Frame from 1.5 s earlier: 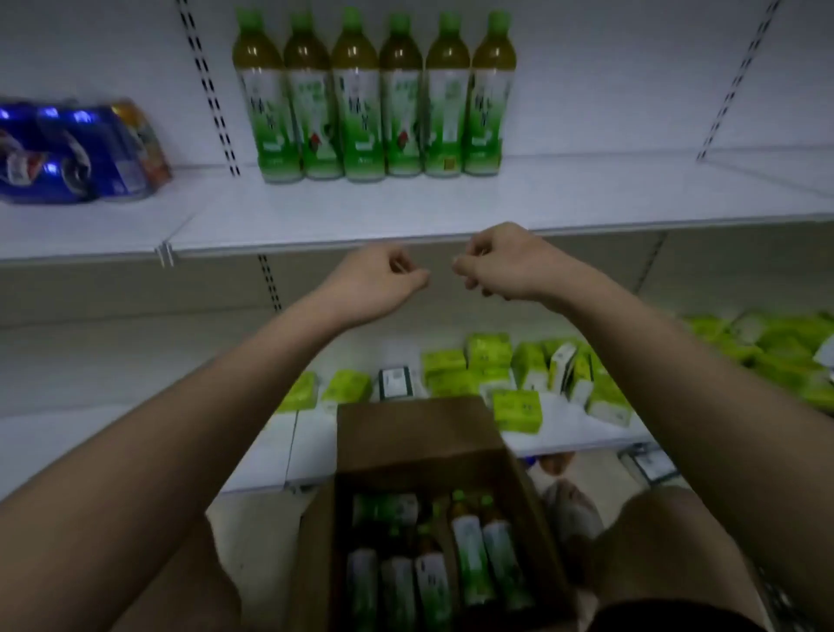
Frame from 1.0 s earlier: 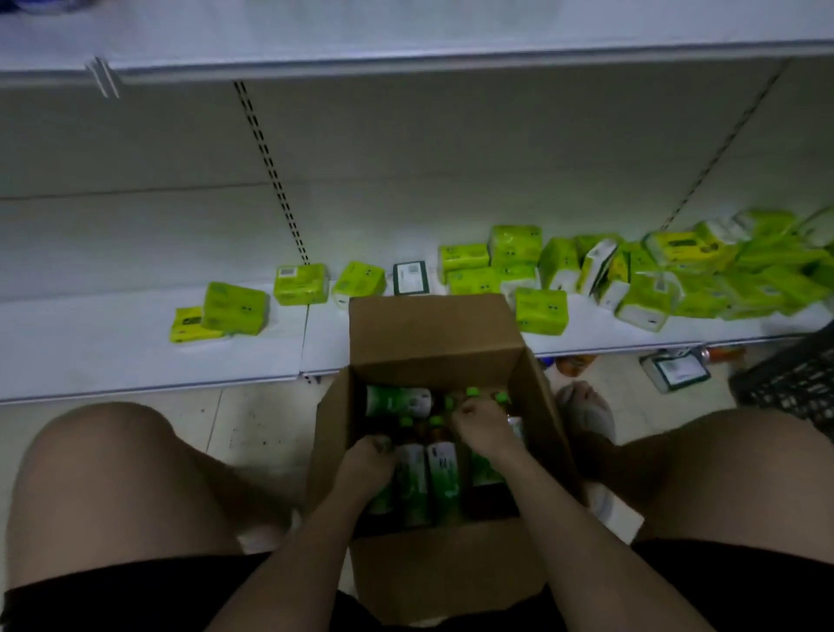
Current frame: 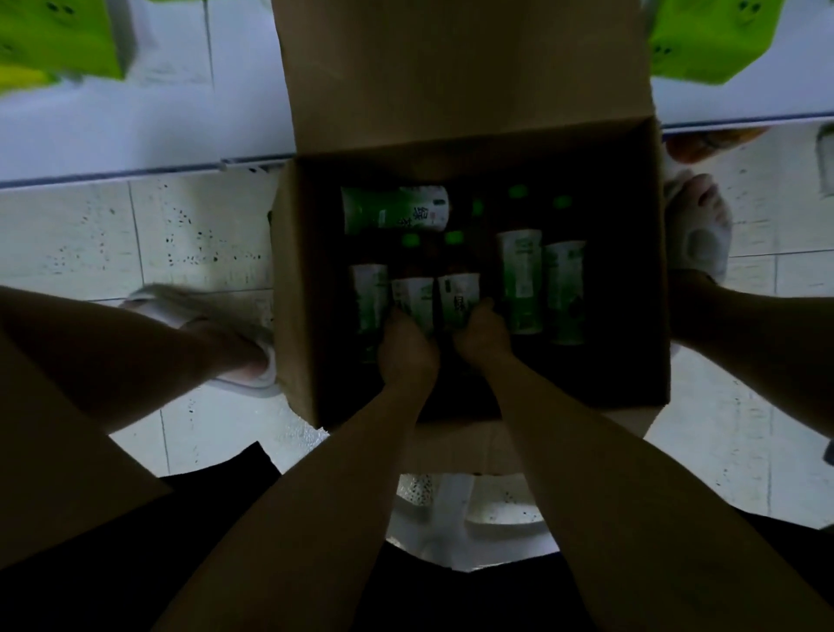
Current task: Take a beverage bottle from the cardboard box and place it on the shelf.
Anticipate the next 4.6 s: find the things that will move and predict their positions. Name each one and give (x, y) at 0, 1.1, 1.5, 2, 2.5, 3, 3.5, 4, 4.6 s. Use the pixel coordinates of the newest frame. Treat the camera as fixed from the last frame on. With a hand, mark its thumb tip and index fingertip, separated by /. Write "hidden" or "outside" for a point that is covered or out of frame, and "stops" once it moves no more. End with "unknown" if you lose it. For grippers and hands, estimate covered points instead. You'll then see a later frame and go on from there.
green tea bottle: (413, 302) (427, 279) (349, 147) hidden hidden hidden hidden hidden hidden
green tea bottle: (459, 300) (505, 277) (589, 108) hidden hidden hidden hidden hidden hidden
left hand: (426, 323)/(408, 310) (450, 329)/(404, 272) (404, 277)/(289, 128) unknown
right hand: (445, 328)/(481, 303) (490, 305)/(505, 281) (542, 237)/(604, 124) unknown

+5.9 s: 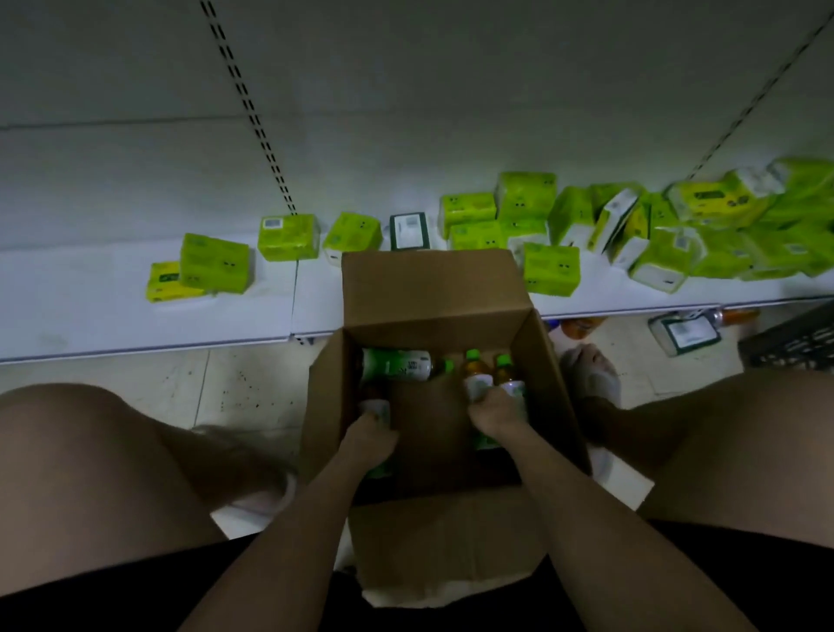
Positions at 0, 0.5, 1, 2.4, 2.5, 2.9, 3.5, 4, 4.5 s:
green tea bottle: (375, 424) (375, 424) (380, 420) (381, 335) (378, 319) (338, 137) outside outside outside
green tea bottle: (480, 397) (480, 397) (468, 425) (453, 358) (463, 340) (500, 216) outside outside outside
left hand: (394, 425)/(389, 422) (396, 445)/(379, 427) (388, 442)/(365, 421) (404, 372)/(368, 329) (401, 360)/(363, 309) (394, 233)/(315, 126) outside outside outside
right hand: (468, 400)/(478, 393) (467, 423)/(491, 415) (443, 459)/(487, 446) (456, 399)/(449, 356) (458, 383)/(451, 335) (472, 222)/(456, 184) unknown

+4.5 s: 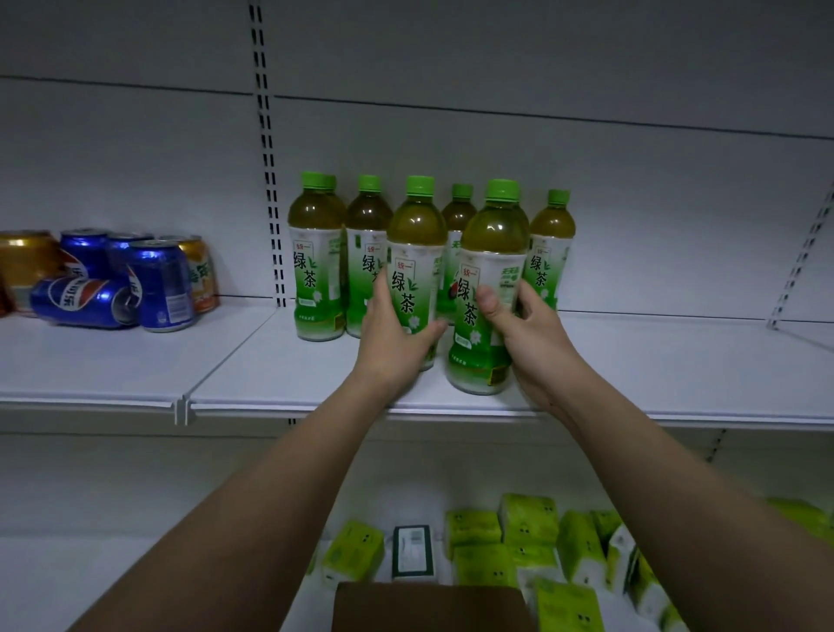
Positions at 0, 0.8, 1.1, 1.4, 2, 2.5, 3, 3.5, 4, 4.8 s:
green tea bottle: (489, 288) (474, 271) (467, 262) stops
left hand: (457, 330)/(398, 264) (425, 324)/(388, 290) (426, 325)/(390, 286) (425, 325)/(388, 293) (409, 326)/(404, 304) (432, 618)/(435, 607) outside outside outside outside
right hand: (471, 288)/(476, 275) (457, 310)/(480, 294) (445, 318)/(479, 287) (449, 336)/(473, 293) (460, 335)/(467, 325) (479, 555)/(471, 572) outside outside outside outside

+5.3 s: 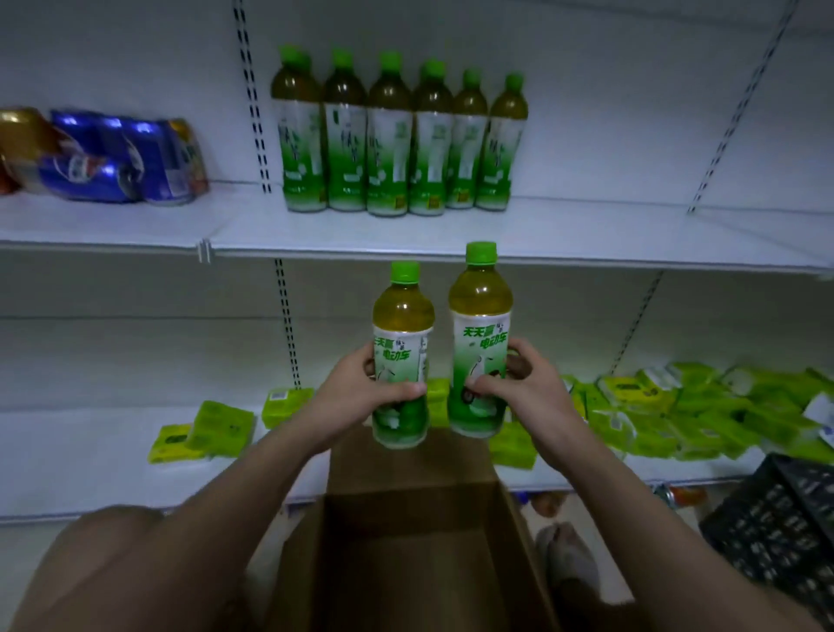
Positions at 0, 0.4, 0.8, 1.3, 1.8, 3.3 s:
green tea bottle: (401, 356) (427, 136) (463, 166) (483, 155) (474, 148) (476, 147)
green tea bottle: (478, 341) (509, 165) (533, 164) (531, 158) (516, 151) (515, 146)
left hand: (423, 395)/(413, 359) (456, 179)/(440, 147) (485, 192)/(460, 160) (499, 177)/(469, 152) (457, 182)/(457, 168) (368, 153)/(317, 76)
right hand: (466, 387)/(480, 352) (486, 204)/(507, 178) (513, 185)/(536, 168) (516, 181)/(535, 162) (501, 171)/(520, 157) (457, 187)/(506, 122)

